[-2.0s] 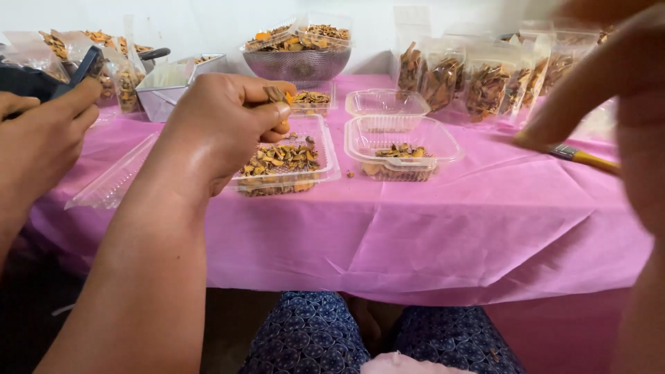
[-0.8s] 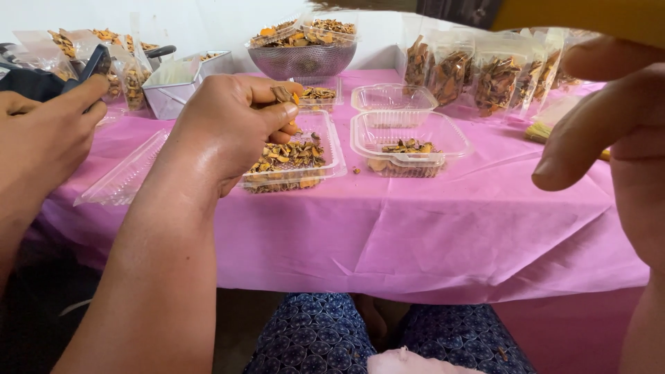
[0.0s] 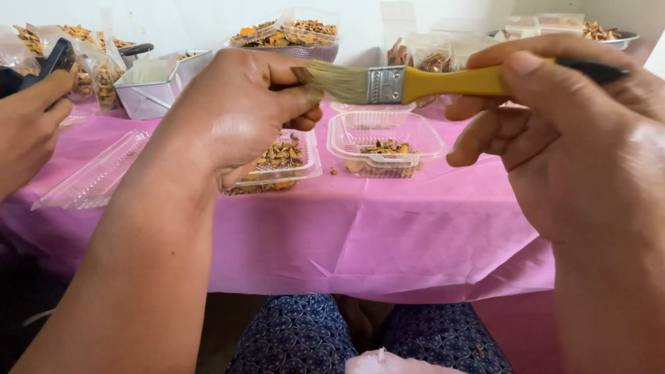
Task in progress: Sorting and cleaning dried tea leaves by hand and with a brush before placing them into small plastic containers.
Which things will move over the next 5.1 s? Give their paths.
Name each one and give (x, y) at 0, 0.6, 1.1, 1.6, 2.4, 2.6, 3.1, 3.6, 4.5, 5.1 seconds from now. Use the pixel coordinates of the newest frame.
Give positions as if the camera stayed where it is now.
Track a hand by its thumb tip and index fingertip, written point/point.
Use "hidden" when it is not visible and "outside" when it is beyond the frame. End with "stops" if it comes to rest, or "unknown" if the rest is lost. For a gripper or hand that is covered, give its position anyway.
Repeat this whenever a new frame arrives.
yellow-handled paintbrush: (462, 82) (478, 87) (485, 83) (574, 69) (557, 72) (555, 71) (552, 76) (547, 79) (347, 72) (369, 62)
dried brown-orange slice: (302, 75) (334, 63) (343, 52) hidden hidden hidden hidden hidden hidden hidden
dried brown-orange slice: hidden hidden hidden hidden hidden hidden hidden (248, 132) (272, 109) (275, 101)
left hand: (317, 93)/(322, 104) (349, 78)/(354, 86) (361, 72)/(364, 73) (331, 95)/(375, 106) (240, 149)/(261, 137) (226, 126)/(263, 129) (254, 159)/(240, 152) (251, 131)/(262, 120) (260, 102)/(261, 86) (267, 98)/(266, 83)
right hand: (523, 58)/(489, 62) (537, 69)/(502, 75) (546, 67)/(516, 71) outside/(612, 51) (641, 59)/(594, 56) (646, 67)/(596, 53) (642, 73)/(593, 58) (645, 77)/(592, 61) (362, 58)/(351, 72) (382, 50)/(370, 60)

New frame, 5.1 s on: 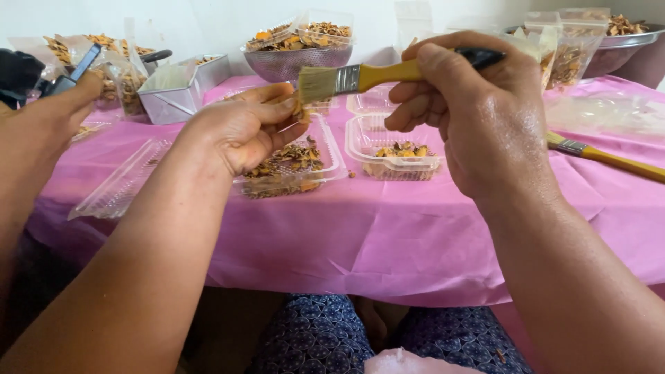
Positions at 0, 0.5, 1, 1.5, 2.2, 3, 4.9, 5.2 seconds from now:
yellow-handled paintbrush: (400, 72) (404, 94) (413, 48) (400, 73) (422, 48) (459, 39) hidden hidden
dried brown-orange slice: (298, 107) (309, 93) (302, 85) (299, 77) (307, 84) (319, 79) hidden hidden
left hand: (290, 105)/(289, 89) (300, 97)/(297, 78) (293, 87)/(289, 73) (290, 85)/(288, 74) (300, 87)/(303, 75) (307, 86)/(312, 74) (285, 164)/(288, 152) (293, 138)/(296, 131)
right hand: (414, 61)/(401, 69) (427, 62)/(408, 77) (439, 27)/(422, 36) (426, 43)/(408, 58) (445, 28)/(428, 37) (477, 12)/(461, 29) unknown

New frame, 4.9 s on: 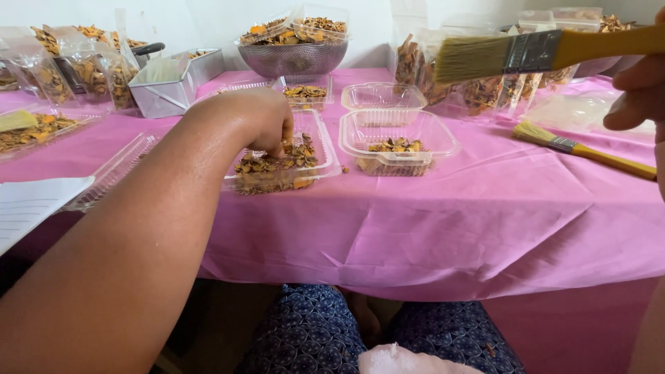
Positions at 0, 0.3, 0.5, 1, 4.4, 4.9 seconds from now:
yellow-handled paintbrush: hidden hidden (515, 77) (466, 60) hidden hidden
left hand: (279, 161)/(282, 150) (287, 135)/(290, 128) (290, 130)/(287, 120) (340, 105)/(345, 101) (278, 156)/(281, 145) (267, 148)/(278, 141)

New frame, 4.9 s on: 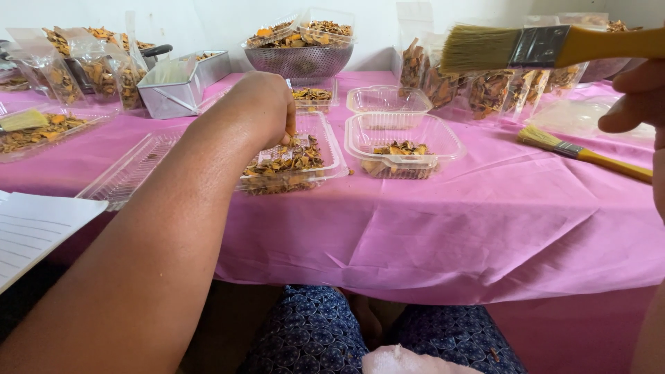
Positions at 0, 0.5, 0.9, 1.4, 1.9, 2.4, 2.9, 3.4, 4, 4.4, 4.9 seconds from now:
yellow-handled paintbrush: hidden (596, 47) (444, 57) (392, 79) (398, 85) (397, 80) (442, 47) (416, 69) (434, 69) (450, 63) (446, 59)
dried brown-orange slice: hidden hidden (308, 104) (295, 91) (283, 80) (295, 79) (303, 80) (304, 76) (306, 72) (318, 76) (322, 76)
left hand: (274, 147)/(284, 140) (274, 140)/(288, 140) (304, 107)/(304, 98) (291, 99)/(291, 85) (281, 88)/(279, 76) (294, 100)/(290, 84) (297, 87)/(297, 79) (305, 97)/(307, 75) (306, 91)/(306, 72) (315, 88)/(313, 78) (314, 92)/(311, 74)

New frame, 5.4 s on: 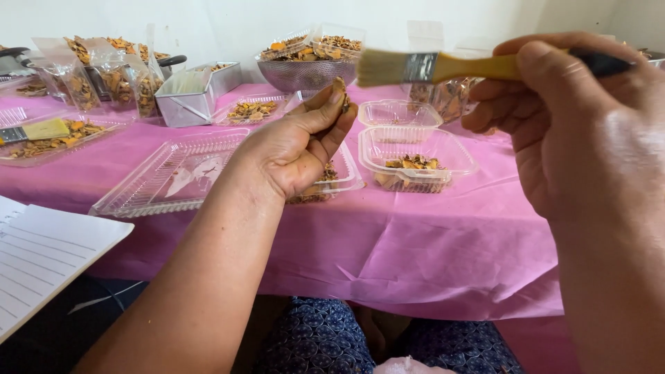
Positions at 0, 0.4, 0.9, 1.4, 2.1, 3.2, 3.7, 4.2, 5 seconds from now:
yellow-handled paintbrush: (488, 68) (468, 80) (494, 68) (466, 95) (499, 84) (610, 46) (610, 47) (609, 49) (606, 53)
dried brown-orange slice: (342, 92) (341, 96) (341, 101) (335, 91) (344, 96) (403, 157) hidden hidden hidden
left hand: (336, 102)/(335, 91) (334, 109)/(336, 90) (332, 104)/(331, 95) (333, 109)/(335, 92) (339, 104)/(340, 94) (400, 160)/(408, 159) (308, 124)/(338, 133) (304, 194)/(319, 172) (314, 196)/(316, 164)
right hand: (523, 51)/(501, 57) (510, 60)/(482, 72) (542, 56)/(504, 61) (498, 78)/(479, 85) (524, 67)/(506, 72) outside/(628, 67) unknown

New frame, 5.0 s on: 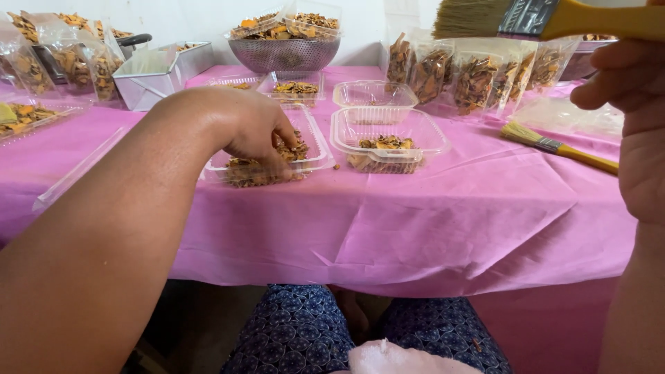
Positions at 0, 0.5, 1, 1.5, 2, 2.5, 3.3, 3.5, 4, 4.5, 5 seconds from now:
yellow-handled paintbrush: (594, 21) (591, 28) (589, 29) (587, 30) (592, 30) (599, 28) (467, 63) (411, 67) (411, 56) (441, 46) (524, 53)
dried brown-orange slice: hidden hidden hidden hidden hidden (258, 158) (315, 94) (320, 90) (312, 76) (332, 95) (358, 71)
left hand: (293, 180)/(295, 147) (276, 158)/(289, 134) (252, 154)/(271, 163) (250, 161)/(271, 163) (238, 166)/(267, 167) (240, 171)/(259, 160) (315, 90)/(315, 83) (311, 84)/(319, 72) (304, 79)/(309, 74) (329, 87)/(330, 71) (357, 68)/(355, 58)
right hand: outside/(637, 22) outside/(637, 27) outside/(623, 54) outside/(626, 44) outside/(649, 17) outside/(656, 14) (487, 52)/(471, 54) (438, 53)/(423, 57) (428, 41)/(411, 50) (471, 25)/(449, 41) (550, 38)/(534, 52)

